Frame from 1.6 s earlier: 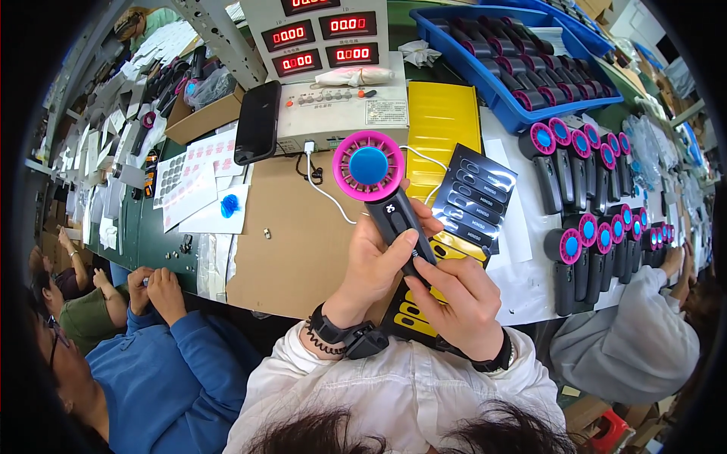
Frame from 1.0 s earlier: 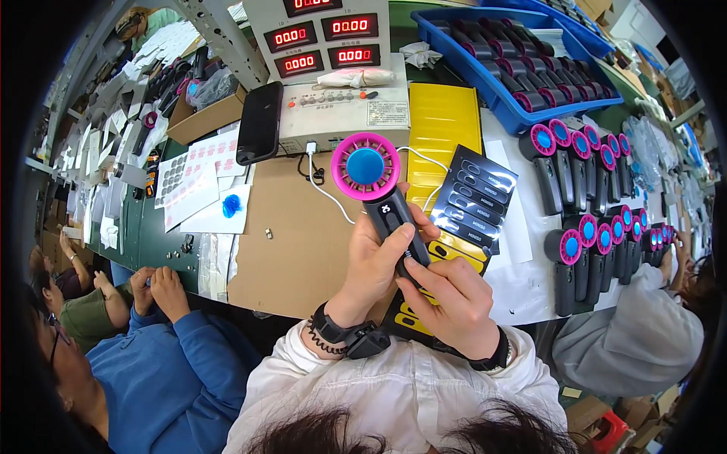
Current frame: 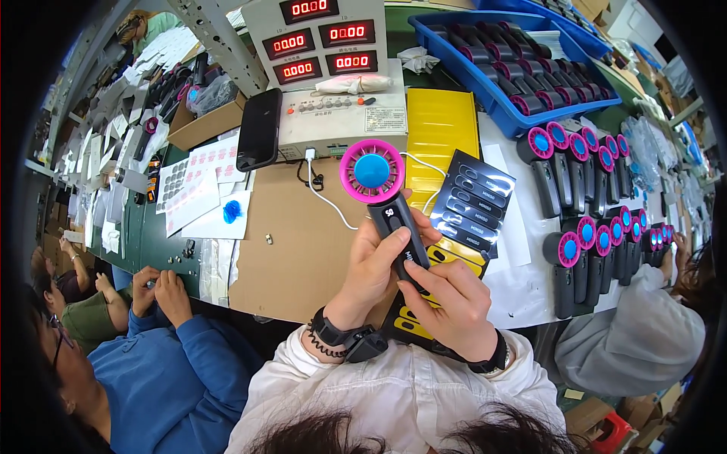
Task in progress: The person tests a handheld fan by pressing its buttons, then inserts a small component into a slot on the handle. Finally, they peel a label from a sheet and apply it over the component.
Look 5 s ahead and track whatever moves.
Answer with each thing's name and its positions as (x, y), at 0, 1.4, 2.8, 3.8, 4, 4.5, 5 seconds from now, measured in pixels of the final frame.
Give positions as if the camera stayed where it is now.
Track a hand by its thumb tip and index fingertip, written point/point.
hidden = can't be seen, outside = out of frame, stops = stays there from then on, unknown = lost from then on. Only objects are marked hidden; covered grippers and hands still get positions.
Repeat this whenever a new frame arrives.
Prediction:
black handheld fan with pink head and MINISO label: (389, 212) (362, 221) (349, 217) (412, 218) (412, 215) (415, 225) (421, 232)
left hand: (405, 230)/(407, 195) (394, 267)/(366, 182) (394, 266)/(357, 184) (367, 204)/(427, 207) (379, 205)/(430, 206) (420, 263)/(437, 224) (429, 271)/(434, 226)

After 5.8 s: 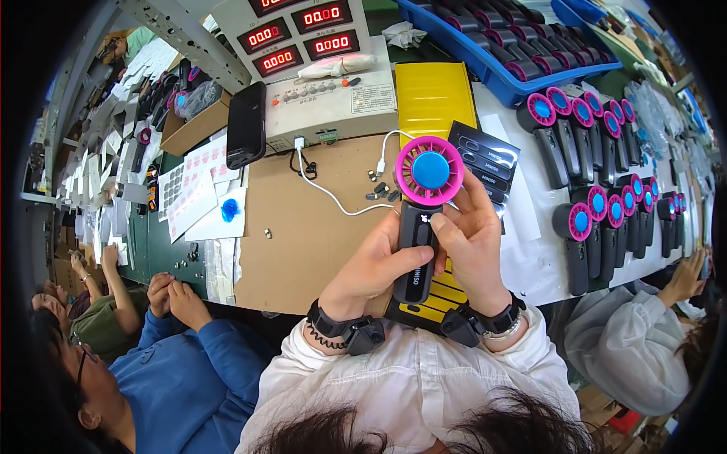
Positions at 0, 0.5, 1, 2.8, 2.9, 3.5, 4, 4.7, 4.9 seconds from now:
black handheld fan with pink head and MINISO label: (421, 216) (422, 216) (412, 213) (350, 203) (343, 205) (295, 216) (293, 214) (282, 206) (283, 208)
left hand: (430, 257)/(439, 213) (429, 243)/(440, 216) (422, 257)/(429, 213) (320, 212)/(371, 208) (313, 209)/(365, 208) (324, 256)/(327, 212) (310, 235)/(285, 212) (298, 229)/(273, 206) (299, 240)/(276, 219)
right hand: (436, 219)/(451, 159) (451, 209)/(454, 160) (437, 220)/(441, 163) (507, 223)/(497, 146) (516, 219)/(503, 148) (529, 216)/(519, 162) (592, 242)/(613, 226) (572, 251)/(591, 237) (571, 250)/(588, 238)

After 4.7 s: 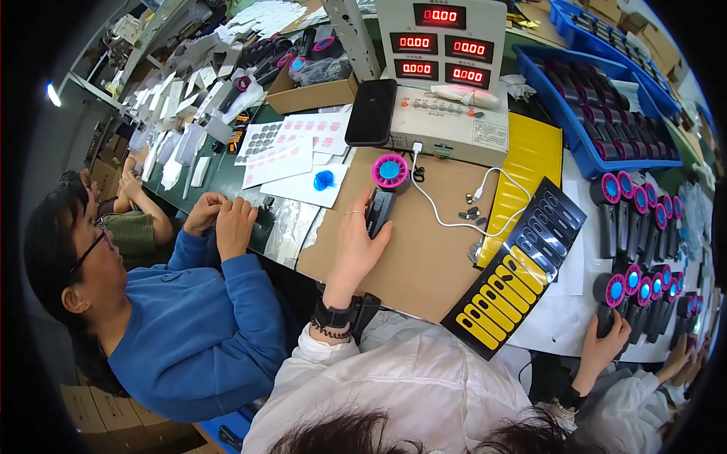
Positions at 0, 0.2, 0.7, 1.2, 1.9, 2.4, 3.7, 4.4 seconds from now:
black handheld fan with pink head, unlabeled: (605, 310) (605, 311) (606, 308) (602, 303) (596, 302) (592, 301) (566, 289) (501, 241)
left hand: (389, 222)/(374, 194) (386, 233)/(375, 206) (385, 233)/(376, 207) (387, 232)/(378, 206) (386, 228)/(380, 196) (388, 232)/(378, 204) (386, 231)/(376, 205) (488, 255)/(495, 236)
right hand: (600, 320)/(618, 312) (600, 319)/(616, 312) (599, 315)/(616, 309) (594, 312)/(611, 303) (588, 310)/(604, 299) (585, 309)/(602, 297) (557, 301)/(574, 279) (486, 272)/(519, 223)

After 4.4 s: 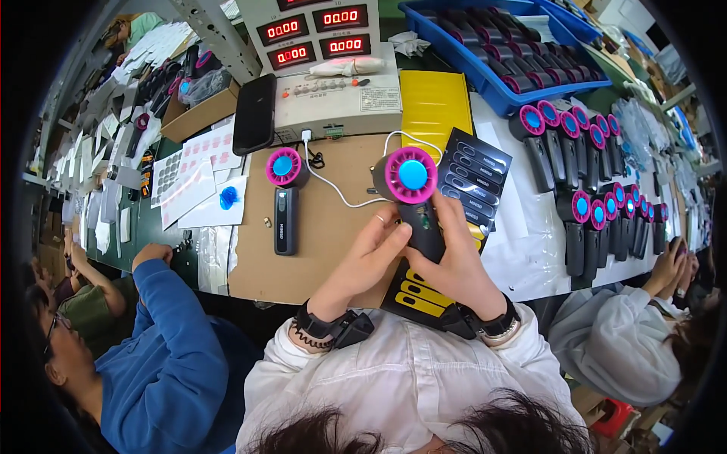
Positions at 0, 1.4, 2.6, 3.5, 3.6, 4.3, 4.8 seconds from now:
black handheld fan with pink head, unlabeled: (418, 211) (452, 211) stops
small silver and black switch component: (268, 222) (269, 223) (274, 238) (362, 245) stops
small black oval button cap: hidden hidden hidden (376, 189) (376, 189) (372, 186) (359, 204)
left hand: (407, 230)/(413, 207) (262, 228)/(256, 225) (275, 246)/(271, 244) (348, 262)/(340, 246) (350, 260)/(343, 245) (353, 259)/(345, 244) (346, 240)/(344, 238)
right hand: (412, 247)/(432, 186) (507, 228)/(523, 196) (516, 240)/(514, 213) (386, 189)/(385, 181) (388, 189)/(386, 181) (379, 190)/(380, 182) (372, 209)/(368, 197)

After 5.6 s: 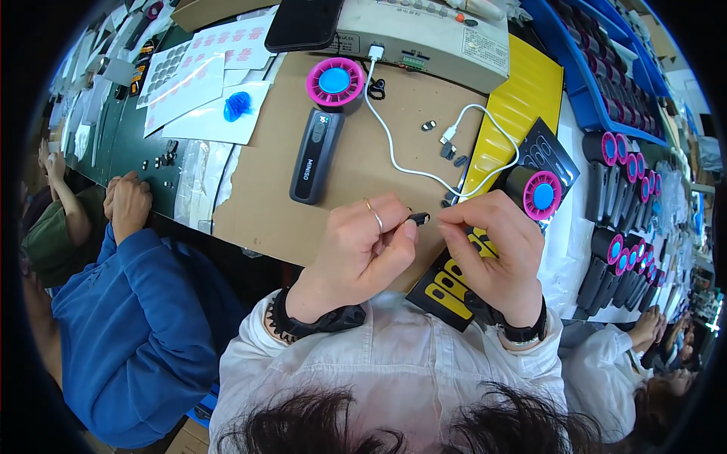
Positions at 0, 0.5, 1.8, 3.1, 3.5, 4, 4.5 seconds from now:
small black oval button cap: (418, 218) (425, 232) hidden (431, 151) stops
left hand: (409, 228)/(399, 236) (417, 243)/(404, 246) (400, 165)/(401, 157) (396, 222)/(396, 212) (397, 229)/(402, 215) (398, 220)/(400, 210) (410, 215)/(411, 197)
right hand: (448, 227)/(453, 214) (449, 234)/(452, 227) (476, 246)/(481, 245) (480, 248)/(481, 247) (479, 248)/(479, 246) (478, 243)/(482, 242) (463, 256)/(465, 247)

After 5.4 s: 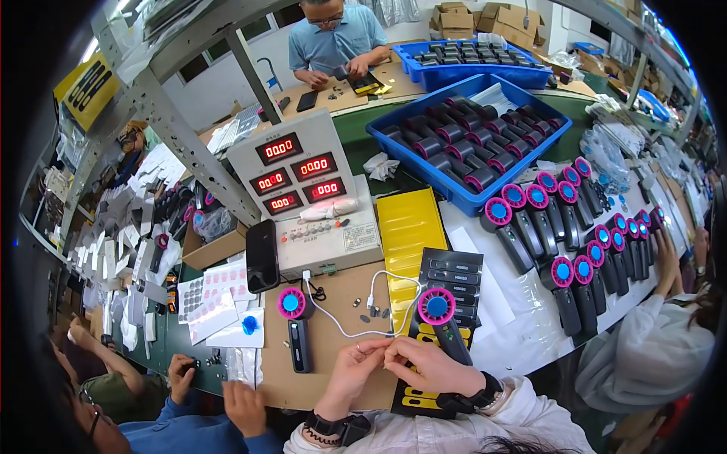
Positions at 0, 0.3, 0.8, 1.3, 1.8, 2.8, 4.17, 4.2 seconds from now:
left hand: (384, 352)/(391, 342) (377, 338)/(387, 325) (368, 338)/(381, 315) stops
right hand: (391, 367)/(391, 360) (400, 351)/(401, 346) (401, 334)/(401, 331) (396, 330)/(397, 326) (396, 331)/(397, 325) (396, 332)/(397, 327) (388, 349)/(394, 336) (390, 350)/(395, 337)

